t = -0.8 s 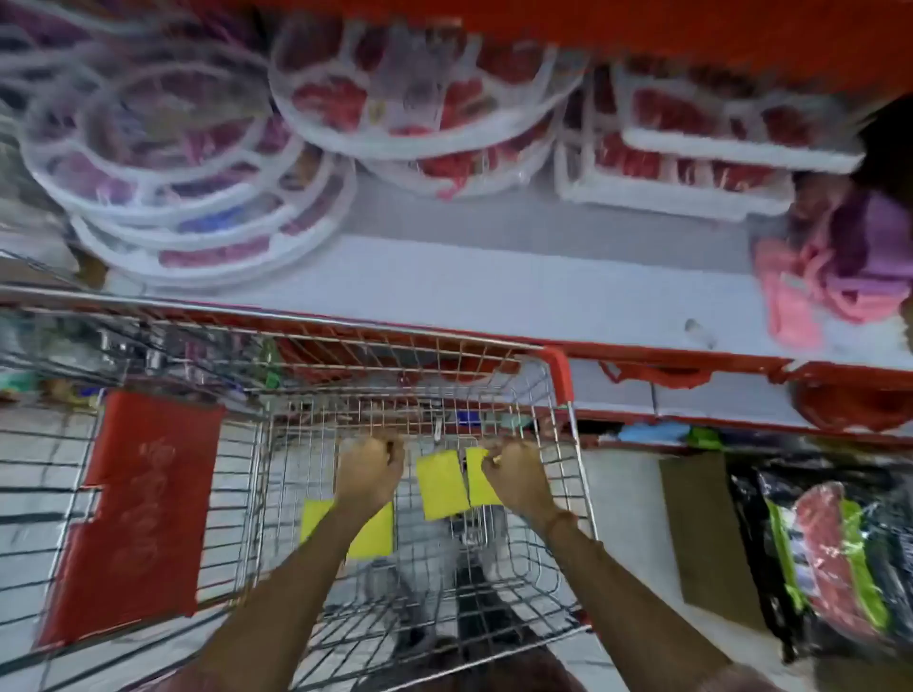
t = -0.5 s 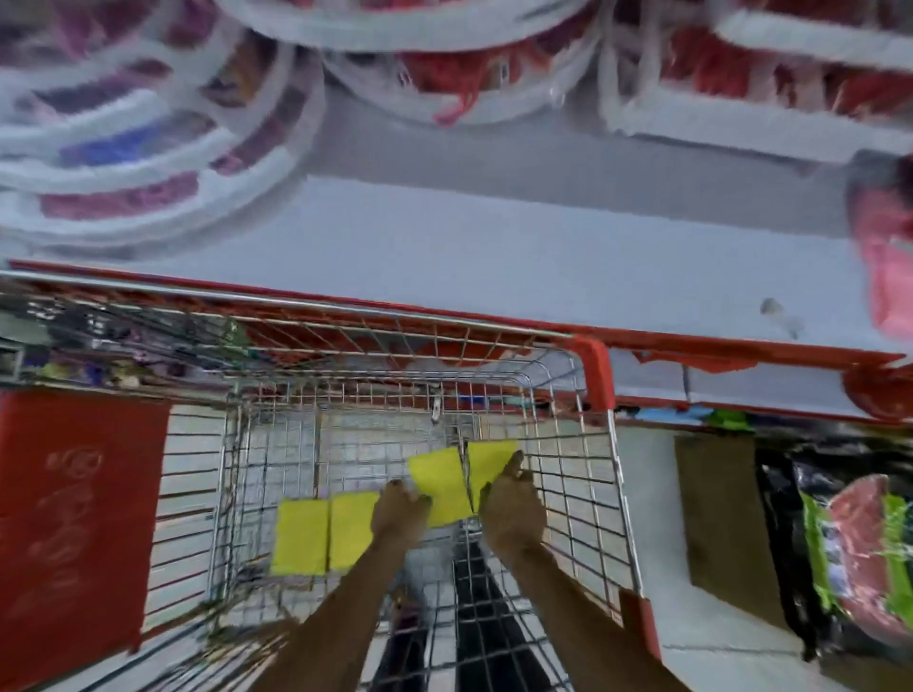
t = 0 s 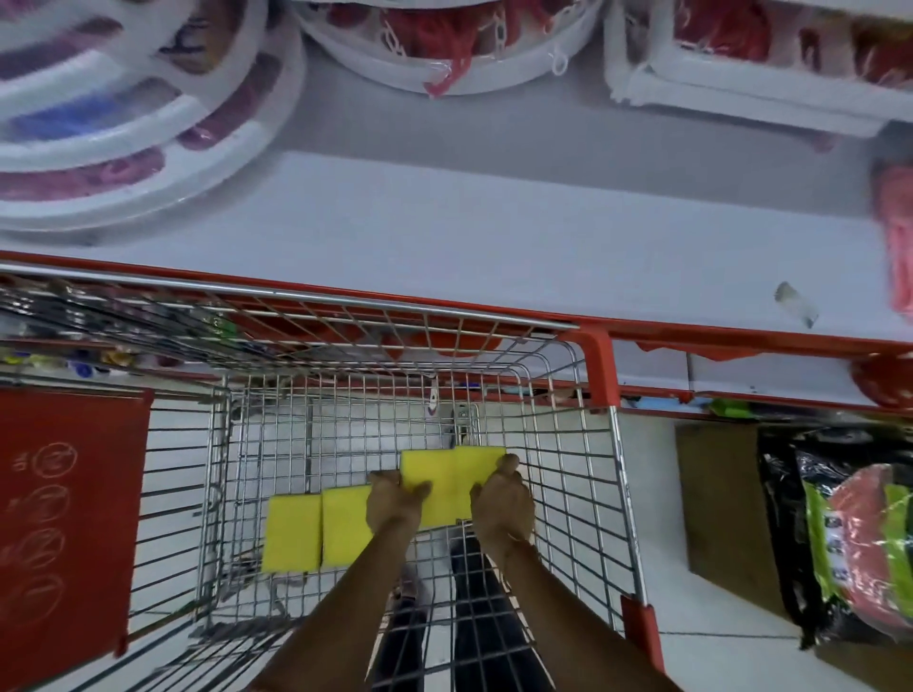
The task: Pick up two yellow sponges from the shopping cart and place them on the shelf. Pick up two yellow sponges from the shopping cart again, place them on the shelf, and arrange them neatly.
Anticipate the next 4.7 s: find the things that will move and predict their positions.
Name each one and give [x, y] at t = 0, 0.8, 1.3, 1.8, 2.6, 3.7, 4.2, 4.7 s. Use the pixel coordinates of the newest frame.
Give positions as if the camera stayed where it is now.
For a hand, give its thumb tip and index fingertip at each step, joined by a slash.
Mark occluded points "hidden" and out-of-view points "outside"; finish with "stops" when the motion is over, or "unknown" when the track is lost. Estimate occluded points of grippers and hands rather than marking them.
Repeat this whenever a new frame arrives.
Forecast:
yellow sponge: [429, 487] [405, 409] hidden hidden hidden hidden hidden hidden
yellow sponge: [481, 479] [510, 407] hidden outside hidden hidden hidden hidden
yellow sponge: [292, 532] [292, 532] [292, 532] [292, 532] [292, 532] [292, 532] [311, 505] [314, 449]
yellow sponge: [348, 525] [348, 525] [348, 525] [348, 525] [348, 525] [348, 525] [368, 504] [420, 442]
left hand: [432, 482]/[394, 483] [391, 406]/[383, 407] unknown
right hand: [488, 480]/[506, 460] [527, 420]/[524, 402] unknown

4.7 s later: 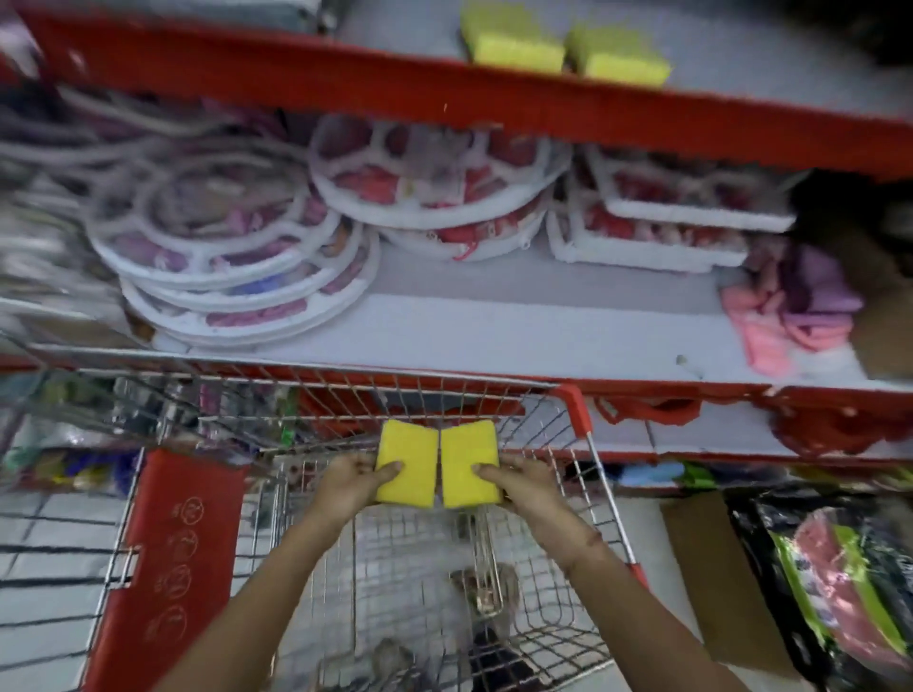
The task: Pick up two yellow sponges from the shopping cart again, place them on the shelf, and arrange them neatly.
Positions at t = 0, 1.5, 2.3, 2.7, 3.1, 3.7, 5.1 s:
yellow sponge: [512, 39] [512, 39] [531, 56] [532, 57] [529, 57] [540, 53] [529, 59]
yellow sponge: [619, 56] [619, 56] [597, 63] [592, 62] [589, 64] [605, 65] [611, 77]
yellow sponge: [408, 464] [738, 48] [727, 53] stops
yellow sponge: [469, 464] [774, 82] [788, 78] [788, 78] [788, 78] [788, 78] [770, 75]
left hand: [403, 467]/[392, 479] [715, 46]/[668, 37] [550, 44]/[534, 32] [562, 55]/[552, 29] [563, 59]/[553, 35] [587, 51]/[562, 24] [617, 65]/[589, 37]
right hand: [475, 472]/[481, 465] [783, 75]/[792, 66] [591, 52]/[586, 67] [597, 60]/[591, 60] [597, 59]/[592, 62] [617, 40]/[612, 25] [792, 58]/[768, 87]

